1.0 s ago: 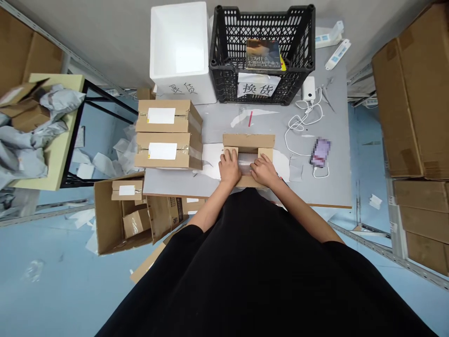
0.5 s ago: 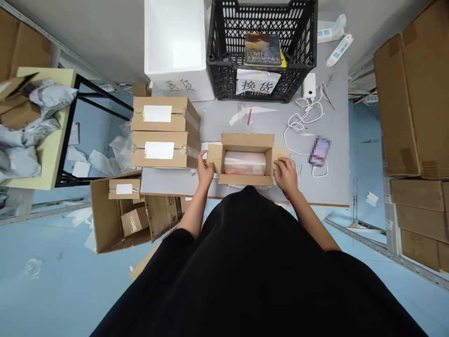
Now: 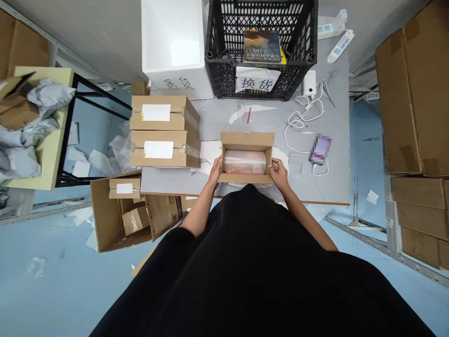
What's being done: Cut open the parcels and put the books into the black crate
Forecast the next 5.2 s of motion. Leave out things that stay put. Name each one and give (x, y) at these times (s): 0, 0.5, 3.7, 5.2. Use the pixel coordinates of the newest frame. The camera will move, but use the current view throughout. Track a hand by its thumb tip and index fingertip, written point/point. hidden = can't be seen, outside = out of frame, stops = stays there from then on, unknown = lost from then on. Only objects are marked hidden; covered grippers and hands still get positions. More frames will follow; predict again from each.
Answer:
open brown cardboard box: (246, 159) (247, 160) (247, 169) (245, 148)
left hand: (221, 161)/(223, 156) (213, 158)/(213, 150) (238, 169)/(232, 166) (232, 155)/(231, 154)
right hand: (269, 166)/(271, 160) (280, 159)/(277, 154) (253, 166)/(254, 161) (266, 158)/(260, 154)

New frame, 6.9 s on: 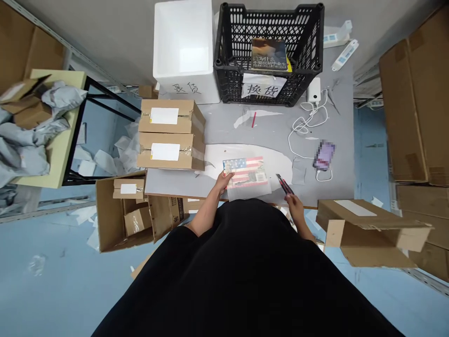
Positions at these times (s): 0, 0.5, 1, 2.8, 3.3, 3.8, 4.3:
open brown cardboard box: (368, 232) (307, 212) stops
book with American flag cover: (245, 173) (250, 177) (250, 175) (249, 171) (251, 168) (257, 172) (263, 175)
translucent white foam sleeve: (247, 179) (250, 181) (250, 180) (245, 171) (244, 168) (250, 168) (240, 166)
left hand: (235, 173)/(232, 172) (242, 175)/(239, 174) (238, 181)/(233, 177) (240, 178)/(234, 176) (246, 178)/(242, 173) (268, 180)/(270, 180) (247, 176)/(241, 174)

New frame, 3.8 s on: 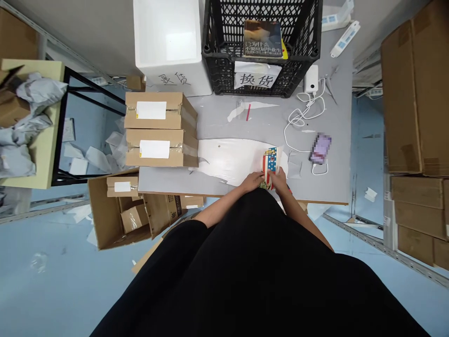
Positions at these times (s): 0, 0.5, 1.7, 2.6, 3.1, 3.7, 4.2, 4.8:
translucent white foam sleeve: (244, 164) (234, 162) (238, 159) stops
left hand: (263, 176)/(265, 175) (241, 172)/(236, 170) (253, 176)/(250, 172) (240, 176)/(236, 172) (239, 176)/(240, 174) (249, 172)/(246, 167) (240, 178)/(238, 177) (239, 168)/(239, 161)

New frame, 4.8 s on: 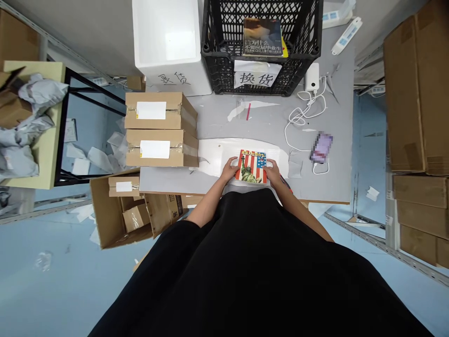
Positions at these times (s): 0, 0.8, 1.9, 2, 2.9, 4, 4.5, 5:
book with American flag cover: (251, 167) (250, 165) (249, 172) (248, 173) (260, 65) (260, 30) stops
translucent white foam sleeve: (234, 159) (234, 159) (234, 159) (234, 159) (234, 159) (241, 168) (252, 185) (286, 206)
left hand: (240, 167)/(239, 161) (239, 169)/(240, 166) (239, 173)/(239, 171) (238, 176)/(237, 172) (247, 62)/(245, 53) (234, 175)/(229, 166) (230, 179)/(233, 178) (209, 181)/(212, 180)
right hand: (262, 166)/(263, 162) (259, 169)/(263, 169) (260, 174)/(259, 173) (260, 176)/(260, 173) unknown

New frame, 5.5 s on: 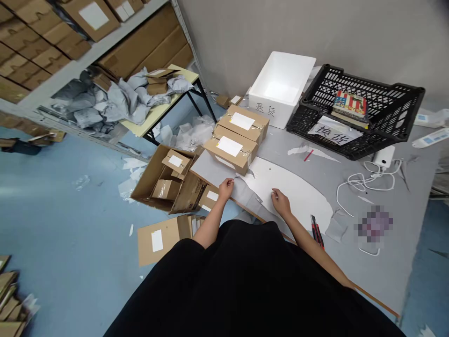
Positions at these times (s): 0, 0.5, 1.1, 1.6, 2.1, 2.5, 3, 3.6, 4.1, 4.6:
taped cardboard parcel with white label: (231, 149) (229, 149) (231, 151) (246, 161) (287, 186) (296, 194) (294, 194) (294, 193) (295, 201) (291, 197)
left hand: (231, 182)/(234, 181) (203, 141)/(206, 141) (215, 140)/(217, 133) (231, 148)/(232, 139) (275, 175)/(273, 163) (283, 185)/(278, 171) (271, 176)/(274, 175) (270, 183)/(275, 185) (273, 183)/(275, 184) (274, 179)/(273, 186)
right hand: (272, 195)/(270, 191) (246, 159)/(250, 155) (242, 153)/(252, 148) (259, 166)/(273, 162) (309, 196)/(323, 190) (321, 206)/(333, 197) (329, 211)/(325, 203) (320, 213)/(311, 206) (323, 211)/(316, 215) (318, 204)/(311, 209)

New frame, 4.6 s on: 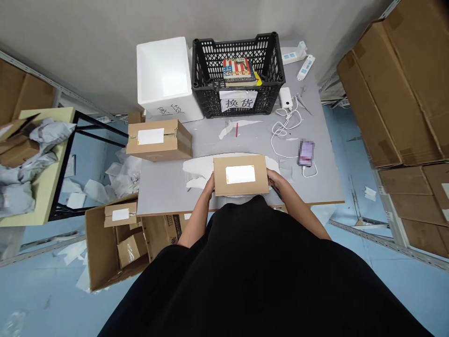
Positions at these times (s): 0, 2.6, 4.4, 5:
left hand: (216, 171)/(221, 176) (221, 185)/(223, 178) (217, 179)/(222, 177) (214, 172)/(219, 184)

